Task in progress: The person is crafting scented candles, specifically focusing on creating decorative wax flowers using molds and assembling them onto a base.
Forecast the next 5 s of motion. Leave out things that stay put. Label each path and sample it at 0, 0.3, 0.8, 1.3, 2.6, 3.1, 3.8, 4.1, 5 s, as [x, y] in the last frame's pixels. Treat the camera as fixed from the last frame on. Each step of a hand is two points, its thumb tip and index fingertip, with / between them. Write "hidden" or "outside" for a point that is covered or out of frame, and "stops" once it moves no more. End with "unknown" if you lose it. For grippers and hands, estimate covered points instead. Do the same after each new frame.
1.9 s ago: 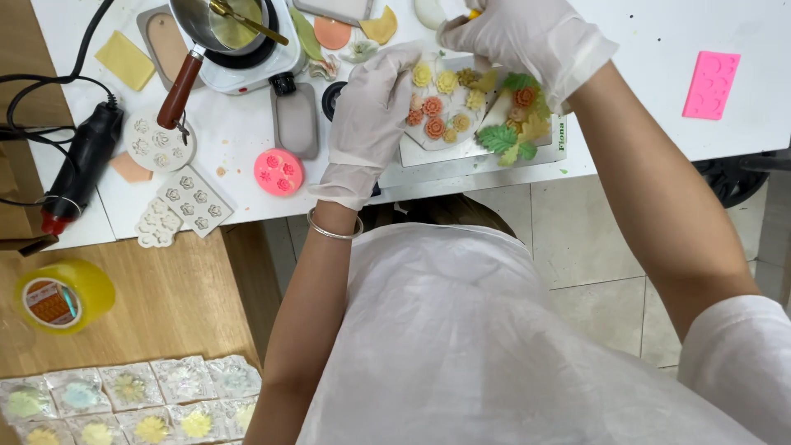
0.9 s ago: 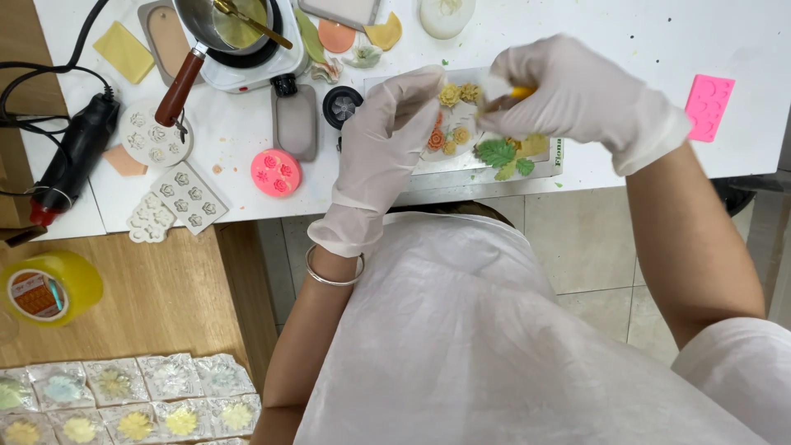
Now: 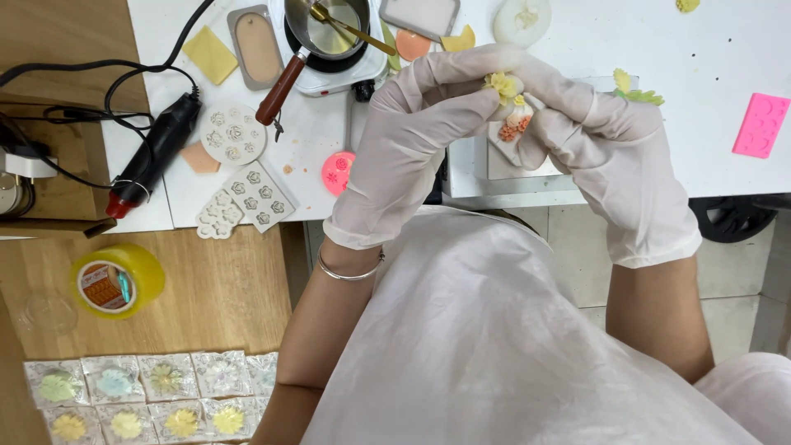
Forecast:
yellow-handled craft knife: [534, 103] [483, 97] [394, 54] [370, 21] [369, 11] [368, 24] [366, 17] [363, 11] [365, 7]
small ruffled yellow wax flower: [503, 87] [455, 82] [364, 37] [343, 17] [352, 5] [351, 9] [349, 1] outside outside
left hand: [484, 104]/[487, 72] [432, 91]/[444, 52] [343, 46]/[348, 8] [319, 17]/outside [328, 4]/outside [326, 5]/outside [329, 2]/outside [336, 3]/outside outside
right hand: [541, 117]/[528, 78] [489, 112]/[475, 73] [398, 60]/[387, 37] [369, 22]/[359, 22] [365, 15]/[355, 2] [368, 31]/[358, 11] [364, 23]/outside [360, 15]/outside [362, 11]/outside

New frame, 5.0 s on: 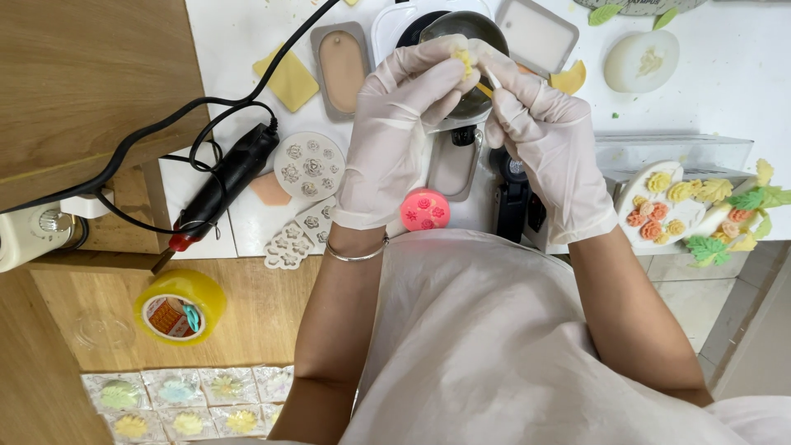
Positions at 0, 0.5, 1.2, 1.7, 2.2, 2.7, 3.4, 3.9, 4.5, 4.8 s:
yellow-handled craft knife: [496, 84] [487, 89] [493, 76] [487, 84] [486, 80] [478, 103] [486, 208] [443, 171] [415, 201] [415, 201]
small ruffled yellow wax flower: [462, 62] [468, 65] [464, 59] [470, 60] [467, 61] [441, 79] [454, 190] [493, 241] [670, 240] [656, 229]
white wax base decorated with leaves and flowers: [732, 222] [732, 222] [732, 222] [732, 222] [732, 222] [732, 222] [732, 222] [732, 222] [732, 222] [710, 240]
left hand: [451, 66]/[450, 48] [448, 65]/[453, 56] [446, 64]/[455, 44] [450, 64]/[461, 45] [452, 66]/[461, 44] [444, 96]/[434, 52] [456, 200]/[457, 166] [496, 258]/[493, 226] [663, 255]/[684, 222] [652, 246]/[665, 211]
right hand: [494, 91]/[480, 56] [486, 101]/[477, 61] [494, 88]/[477, 58] [488, 96]/[478, 59] [485, 91]/[474, 58] [478, 109]/[482, 125] [482, 210]/[483, 201] [440, 202]/[450, 190] [728, 281]/[746, 259] [698, 257]/[710, 231]

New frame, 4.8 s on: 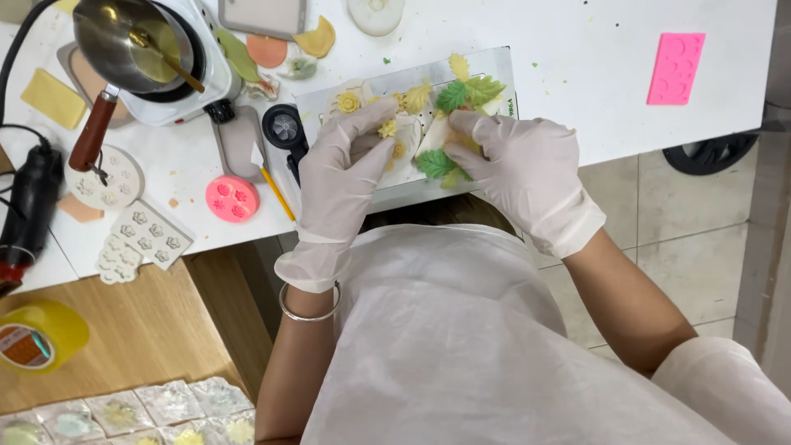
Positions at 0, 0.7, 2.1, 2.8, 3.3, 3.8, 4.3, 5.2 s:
small ruffled yellow wax flower: [388, 127] [414, 152] [460, 116] [456, 111] [449, 113] [442, 114] [435, 116] [454, 111]
white wax base decorated with leaves and flowers: [459, 127] [459, 134] [478, 122] [476, 123] [476, 122] [475, 122] [461, 118] [461, 118]
left hand: [393, 145]/[389, 108] [412, 164]/[407, 129] [462, 118]/[450, 105] [466, 116]/[449, 95] [470, 113]/[451, 94] [474, 116]/[452, 89] [435, 116]/[442, 87] [459, 111]/[450, 101]
right hand: [448, 146]/[459, 118] [443, 148]/[456, 123] [515, 98]/[518, 83] [512, 115]/[517, 106] [500, 124]/[513, 106] [504, 120]/[513, 107] [526, 116]/[529, 104] [521, 117]/[519, 108]

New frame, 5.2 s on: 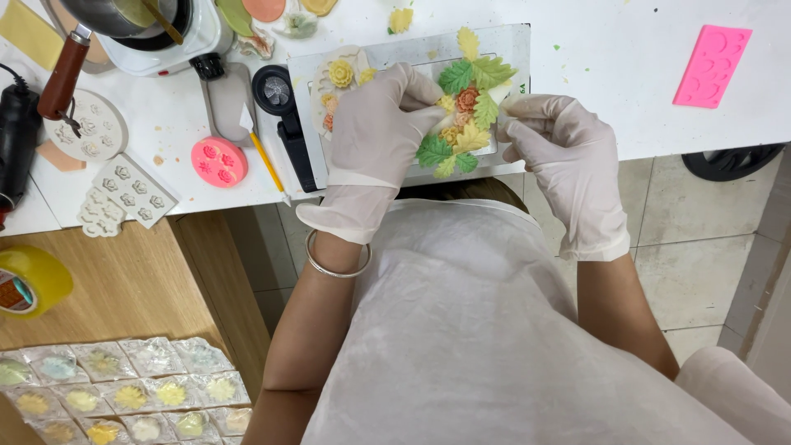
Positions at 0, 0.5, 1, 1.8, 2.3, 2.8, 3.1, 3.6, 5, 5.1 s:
yellow wax rose: [367, 77] [367, 77] [367, 77] [354, 72] [348, 62] [403, 115] [400, 114] [408, 113] [399, 117] [399, 117]
left hand: [442, 112]/[433, 99] [412, 126]/[413, 94] [331, 123]/[308, 58] [354, 89]/[349, 58] [352, 77]/[343, 48] [399, 129]/[406, 97] [391, 116]/[406, 92] [399, 117]/[408, 76] [301, 97]/[284, 37] [298, 87]/[272, 20]
right hand: [512, 123]/[513, 111] [522, 121]/[523, 107] [552, 105]/[551, 92] [489, 161]/[495, 147] [436, 140]/[423, 111] [448, 137]/[430, 106] [465, 139]/[452, 115] [433, 130]/[419, 103] [514, 152]/[491, 124] [520, 149]/[504, 123]

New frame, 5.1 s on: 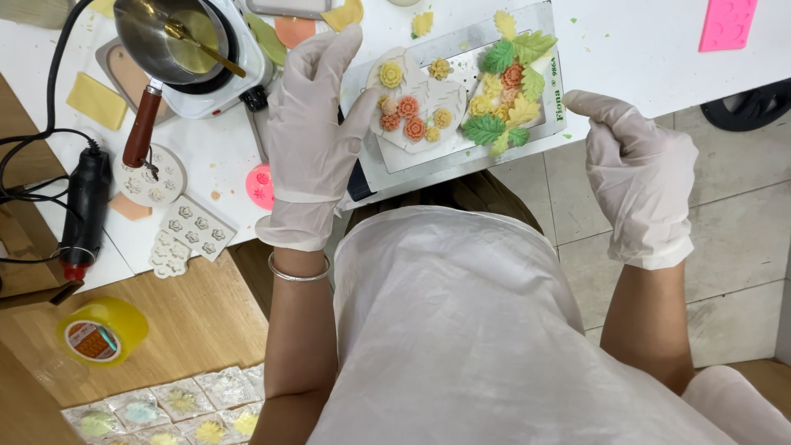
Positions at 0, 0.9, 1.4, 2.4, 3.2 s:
left hand: [379, 93]/[356, 32] [374, 89]/[394, 47] [472, 77]/[456, 55] [488, 95]/[460, 85] [421, 75]/[399, 79]
right hand: [600, 120]/[581, 96] [588, 116]/[570, 96] [583, 100]/[577, 80] [575, 106]/[572, 88] [566, 106]/[560, 85]

